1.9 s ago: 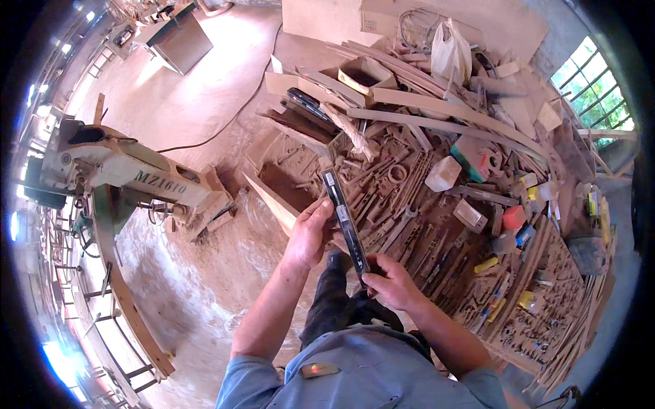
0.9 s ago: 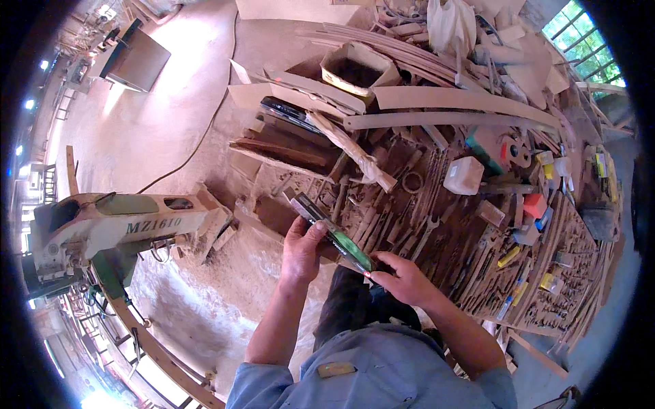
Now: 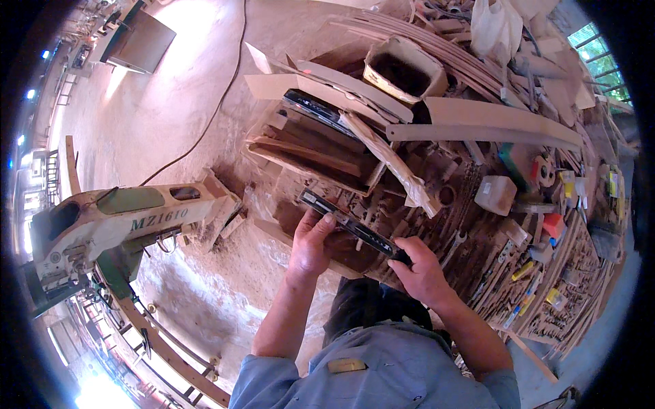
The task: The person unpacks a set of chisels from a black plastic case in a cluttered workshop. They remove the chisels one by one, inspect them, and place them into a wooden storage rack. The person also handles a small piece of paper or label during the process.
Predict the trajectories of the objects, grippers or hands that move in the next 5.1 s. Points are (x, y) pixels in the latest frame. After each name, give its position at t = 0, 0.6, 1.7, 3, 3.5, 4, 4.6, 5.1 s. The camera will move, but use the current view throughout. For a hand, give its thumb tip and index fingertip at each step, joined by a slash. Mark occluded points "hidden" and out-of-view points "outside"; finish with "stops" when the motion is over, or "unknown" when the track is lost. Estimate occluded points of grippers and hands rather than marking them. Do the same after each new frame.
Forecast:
black chisel box: (353, 227) (337, 220) (324, 139) (313, 138) (318, 135) stops
black Benma chisel box: hidden hidden hidden (310, 153) (302, 148) (313, 134) (297, 152) (374, 248)
left hand: (330, 216)/(332, 199) (280, 197)/(250, 171) (296, 137)/(303, 133) (269, 134)/(272, 126) (263, 118)/(266, 117) (279, 103)/(286, 101) (217, 133)/(229, 117) (299, 254)/(305, 218)
right hand: (392, 264)/(397, 243) (383, 261)/(389, 239) (399, 262)/(400, 252) (404, 264)/(404, 259) (404, 263)/(404, 258) (402, 262)/(402, 257) (411, 255)/(407, 245) (444, 276)/(435, 254)

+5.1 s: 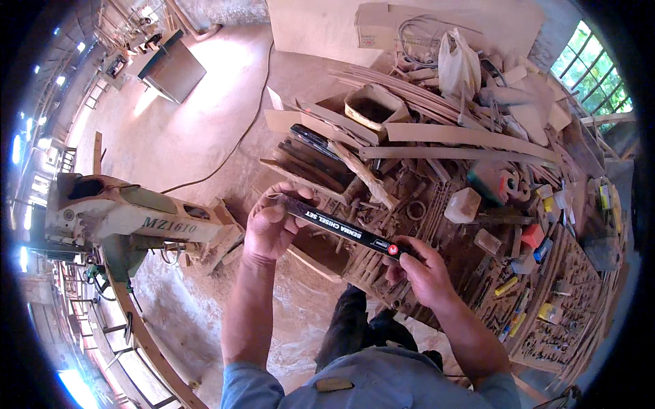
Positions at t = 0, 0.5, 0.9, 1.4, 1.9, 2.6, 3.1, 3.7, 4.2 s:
black Benma chisel box: (343, 230) (381, 255) (395, 271) (397, 279) (396, 273) (388, 283) (355, 291) (370, 309) (376, 310)
left hand: (281, 208)/(289, 187) (314, 238)/(324, 225) (323, 273)/(331, 266) (323, 292)/(319, 278) (348, 294)/(345, 269) (352, 313)/(357, 299) (341, 300)/(345, 285) (376, 327)/(376, 311) (363, 342)/(368, 319)
right hand: (403, 256)/(395, 240) (441, 279)/(435, 264) (465, 271)/(454, 264) (471, 271)/(455, 270) (463, 280)/(448, 279) (464, 286)/(449, 285) (410, 324)/(406, 307) (408, 285)/(401, 275) (428, 275)/(418, 271)

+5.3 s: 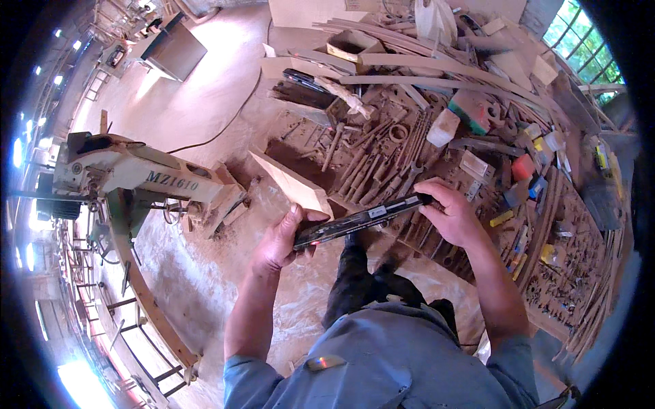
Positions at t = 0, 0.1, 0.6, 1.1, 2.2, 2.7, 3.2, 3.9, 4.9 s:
black Benma chisel box: (358, 220) (356, 217) (350, 197) (343, 194) (344, 202) (352, 230) (329, 215) (324, 169) (359, 165)
left hand: (292, 203)/(322, 218) (282, 198)/(315, 213) (316, 205)/(322, 189) (332, 199)/(335, 191) (350, 207)/(352, 191) (374, 229)/(373, 205) (360, 204)/(363, 183) (350, 150)/(371, 154) (361, 172)/(362, 151)
right hand: (422, 209)/(417, 190) (422, 209)/(419, 189) (411, 205)/(410, 189) (410, 205)/(409, 201) (406, 223)/(404, 205) (407, 220)/(400, 203) (393, 192)/(382, 176) (369, 146)/(359, 134) (372, 161)/(374, 158)

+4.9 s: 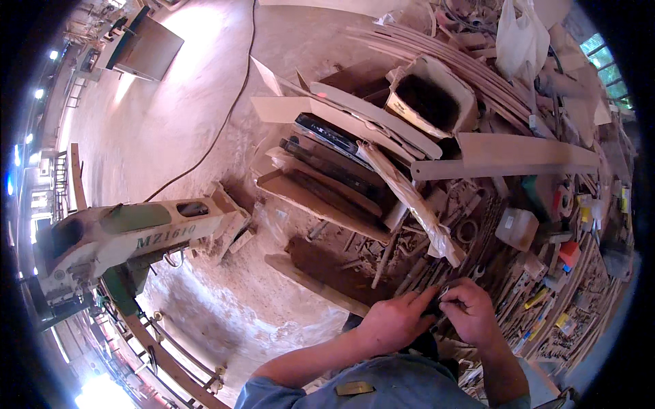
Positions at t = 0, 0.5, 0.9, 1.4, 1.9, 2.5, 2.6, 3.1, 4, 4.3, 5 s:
black Benma chisel box: (428, 310) (421, 313) (433, 338) (444, 365) (441, 372) (432, 384) (428, 388) (407, 393) (379, 369) (379, 356) (374, 339)
left hand: (429, 321)/(433, 288) (426, 319)/(426, 301) (430, 335)/(431, 323) (443, 367)/(445, 352) (440, 378)/(442, 363) (437, 391)/(440, 379) (436, 391)/(436, 378) (425, 390)/(428, 375) (420, 366)/(421, 354) (416, 349)/(415, 338) (417, 326)/(407, 317)
right hand: (444, 308)/(447, 302) (437, 318)/(445, 309) (442, 341)/(447, 333) (453, 368)/(458, 360) (448, 378)/(453, 360) (446, 380)/(445, 375) (445, 383)/(447, 378) (435, 392)/(435, 388) (431, 366)/(433, 361) (426, 356)/(427, 348) (426, 333)/(419, 318)

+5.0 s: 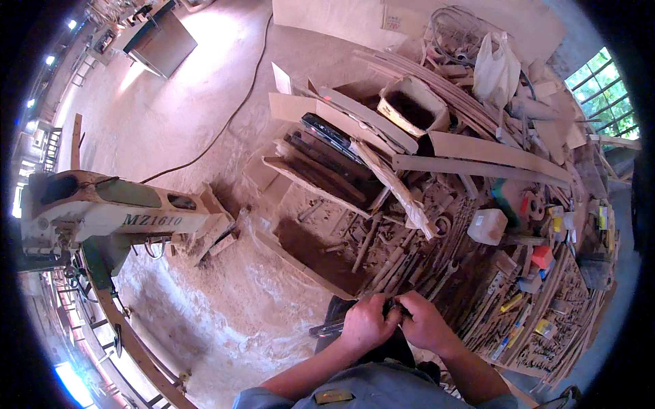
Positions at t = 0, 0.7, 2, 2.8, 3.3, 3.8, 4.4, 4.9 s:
black Benma chisel box: (353, 321) (381, 301) (410, 346) (366, 367) (379, 358) (367, 372) (367, 383) (359, 382)
chisel in clear plastic sleeve: hidden hidden hidden hidden hidden (415, 344) (419, 343) (436, 334)
left hand: (395, 309)/(386, 301) (385, 313)/(388, 295) (414, 356)/(406, 347) (401, 349)/(394, 342) (396, 356)/(395, 347) (390, 365)/(387, 358) (395, 370)/(393, 361) (384, 369)/(383, 363)
right hand: (404, 317)/(398, 301) (408, 296)/(407, 294) (425, 348)/(427, 342) (414, 336)/(408, 328) (414, 355)/(407, 348) (431, 333)/(429, 334) (432, 334)/(421, 331) (466, 313)/(457, 316)

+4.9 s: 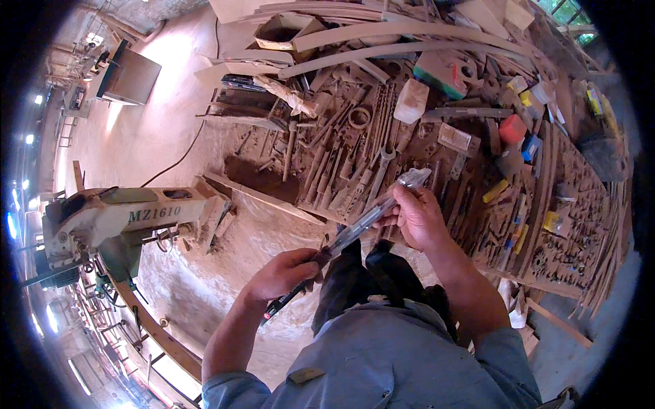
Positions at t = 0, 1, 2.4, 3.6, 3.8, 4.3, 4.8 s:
black Benma chisel box: (295, 285) (292, 285) (309, 283) (330, 249) (330, 243) (314, 219) (328, 208)
chisel in clear plastic sleeve: (368, 219) (376, 201) (350, 239) (355, 233) (357, 236) (327, 208) hidden
left hand: (317, 267)/(324, 264) (305, 266)/(314, 260) (327, 270)/(337, 259) (335, 258)/(337, 230) (336, 256)/(338, 222) (323, 231)/(321, 195) (323, 223)/(332, 190)
right hand: (397, 187)/(388, 194) (424, 165)/(412, 166) (366, 211)/(359, 216) (351, 243)/(350, 238) (357, 244)/(353, 237) (336, 215)/(334, 208) (336, 208)/(334, 202)

